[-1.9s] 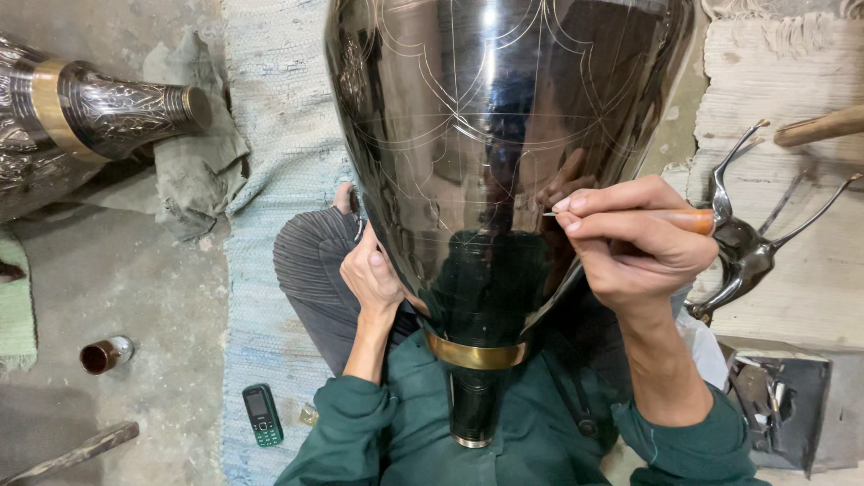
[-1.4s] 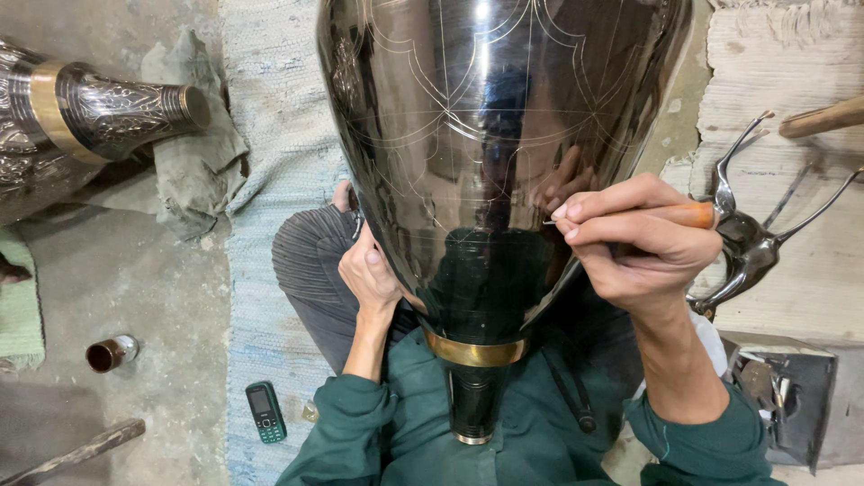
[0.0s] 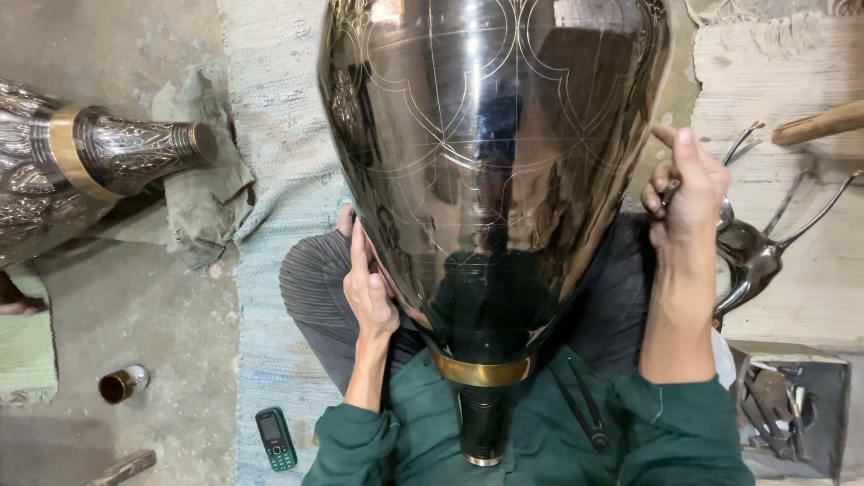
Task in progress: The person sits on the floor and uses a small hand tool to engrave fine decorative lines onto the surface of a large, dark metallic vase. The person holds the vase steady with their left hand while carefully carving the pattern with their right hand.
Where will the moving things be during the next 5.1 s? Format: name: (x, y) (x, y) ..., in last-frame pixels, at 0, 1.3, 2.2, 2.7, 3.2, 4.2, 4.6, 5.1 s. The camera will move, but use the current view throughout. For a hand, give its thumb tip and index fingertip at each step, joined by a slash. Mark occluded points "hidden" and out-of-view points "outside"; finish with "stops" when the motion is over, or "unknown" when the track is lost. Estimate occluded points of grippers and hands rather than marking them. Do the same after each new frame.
engraving tool with orange handle: (670, 193) (621, 247) (617, 257) (611, 264) (602, 273) (582, 292) (596, 280) (660, 206)
right hand: (685, 130)/(662, 140) (573, 227)/(594, 219) (565, 230)/(576, 240) (561, 237)/(573, 247) (550, 248)/(564, 258) (527, 262)/(537, 276) (543, 262)/(557, 271) (668, 157)/(641, 168)

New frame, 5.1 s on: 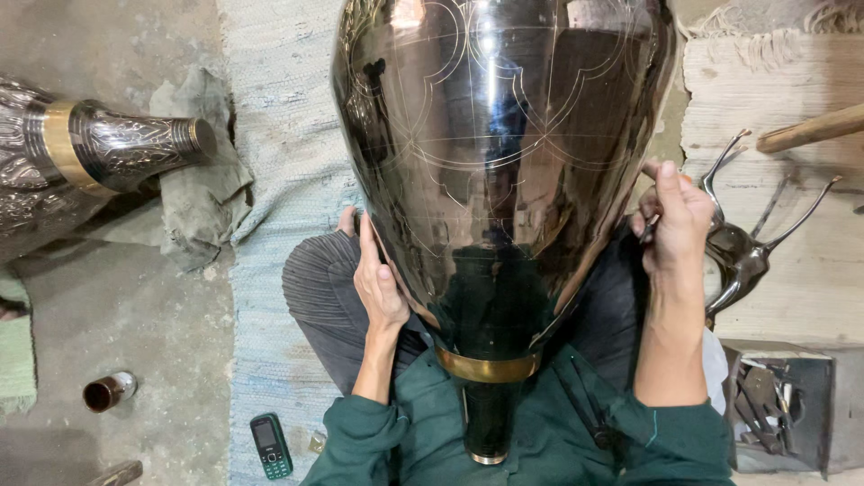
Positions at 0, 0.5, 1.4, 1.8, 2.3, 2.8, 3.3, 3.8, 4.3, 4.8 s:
engraving tool with orange handle: (661, 209) (666, 208) (676, 204) (646, 196) (646, 201) (638, 205) (641, 200) (637, 204) (636, 209) (632, 220)
left hand: (379, 262)/(363, 208) (389, 273)/(369, 213) (376, 258)/(361, 240) (384, 258)/(380, 247) (387, 265)/(378, 242) (392, 262)/(373, 228) (391, 265)/(374, 229) (387, 263)/(373, 229) (391, 260)/(372, 228) (398, 262)/(375, 231)
right hand: (669, 162)/(642, 174) (651, 137)/(606, 138) (631, 195)/(678, 157) (593, 175)/(618, 168) (592, 176)/(608, 180) (579, 183)/(594, 187) (587, 176)/(605, 181) (577, 181)/(596, 187) (575, 188)/(590, 195) (572, 198)/(588, 204)

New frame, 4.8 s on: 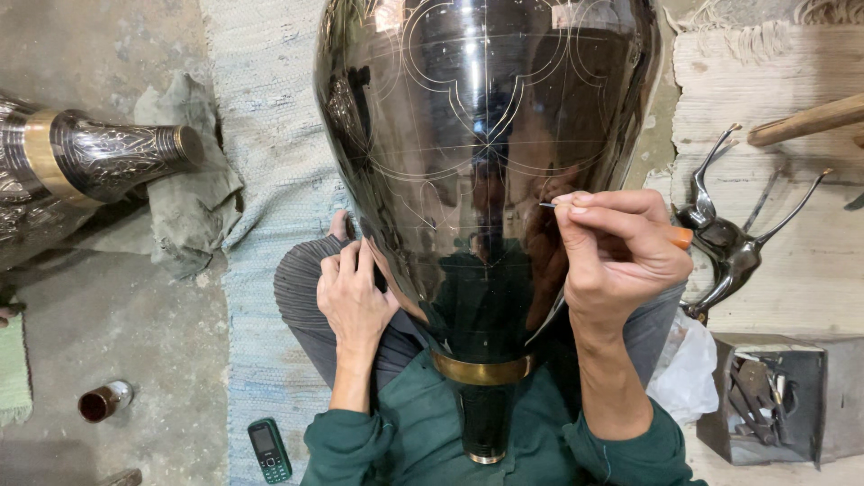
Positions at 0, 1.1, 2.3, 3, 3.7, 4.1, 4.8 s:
large dark metallic vase with brass band and outline pattern: (485, 186) (488, 187) (488, 188) (493, 186) (508, 182) stops
engraving tool with orange handle: (622, 224) (619, 240) (614, 245) (629, 221) (666, 149) (667, 144) (673, 156)
left hand: (391, 266)/(366, 236) (396, 270)/(366, 234) (397, 269)/(367, 234) (393, 273)/(369, 235) (368, 271)/(333, 247) stops
right hand: (562, 202)/(577, 208) (560, 215)/(576, 224) (554, 219)/(569, 230) (576, 208)/(593, 214) (585, 155)/(604, 159) stops

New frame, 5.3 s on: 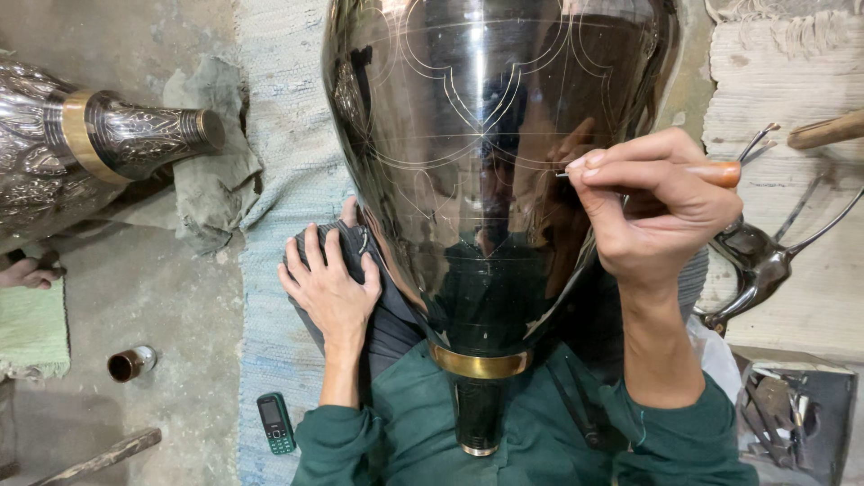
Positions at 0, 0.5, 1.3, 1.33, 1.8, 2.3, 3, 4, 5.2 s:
engraving tool with orange handle: (659, 173) (656, 188) (650, 211) (650, 212) (646, 212) (651, 198) (657, 179) (682, 135) (587, 213)
left hand: (367, 257)/(332, 231) (366, 257)/(333, 230) (367, 257)/(332, 230) (367, 257)/(332, 230) (367, 257)/(332, 230) (366, 257)/(330, 230) (364, 256)/(329, 229) (415, 286)/(392, 238) (401, 270)/(377, 234)
right hand: (573, 161)/(587, 171) (578, 171)/(592, 181) (572, 192)/(585, 208) (571, 193)/(585, 210) (565, 203)/(583, 214) (571, 206)/(583, 212) (586, 198)/(589, 202) (672, 104)/(640, 121) (513, 213)/(518, 215)

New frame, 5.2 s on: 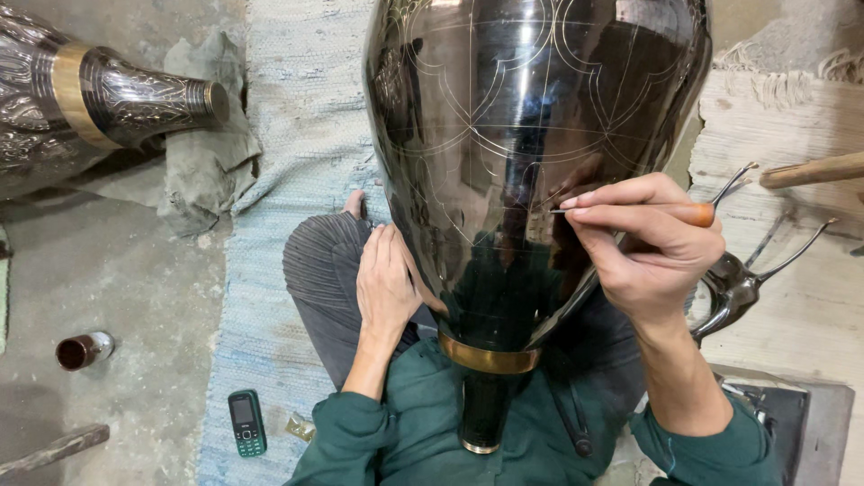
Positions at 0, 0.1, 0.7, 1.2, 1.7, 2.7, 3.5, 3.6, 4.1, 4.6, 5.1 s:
engraving tool with orange handle: (644, 213) (644, 215) (643, 220) (642, 222) (646, 232) (652, 252) (674, 258) (676, 259) (673, 261) (668, 268) (657, 277)
right hand: (568, 210)/(579, 210) (569, 209)/(578, 211) (572, 216)/(578, 221) (573, 219)/(577, 224) (579, 229)/(583, 235) (588, 252)/(597, 255) (628, 231)/(644, 234) (627, 231)/(645, 234) (627, 233)/(641, 242) (621, 239)/(636, 249) (612, 248)/(625, 255)

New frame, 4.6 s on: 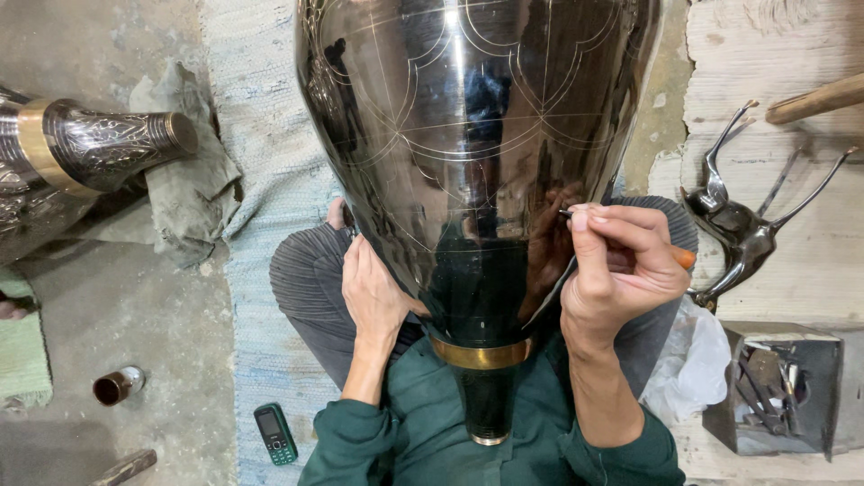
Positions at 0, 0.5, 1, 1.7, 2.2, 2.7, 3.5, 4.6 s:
large dark metallic vase with brass band and outline pattern: (478, 171) (478, 171) (478, 172) (479, 165) (472, 165) (466, 168) stops
engraving tool with orange handle: (632, 238) (620, 250) (604, 267) (655, 216) (657, 178) (652, 181) (647, 184) (643, 209)
right hand: (579, 213)/(594, 222) (570, 224)/(582, 231) (550, 242)/(564, 252) (616, 200)/(629, 198) (615, 156)/(631, 158) (605, 160)/(623, 163) (592, 168)/(609, 172) (589, 190)/(607, 198)

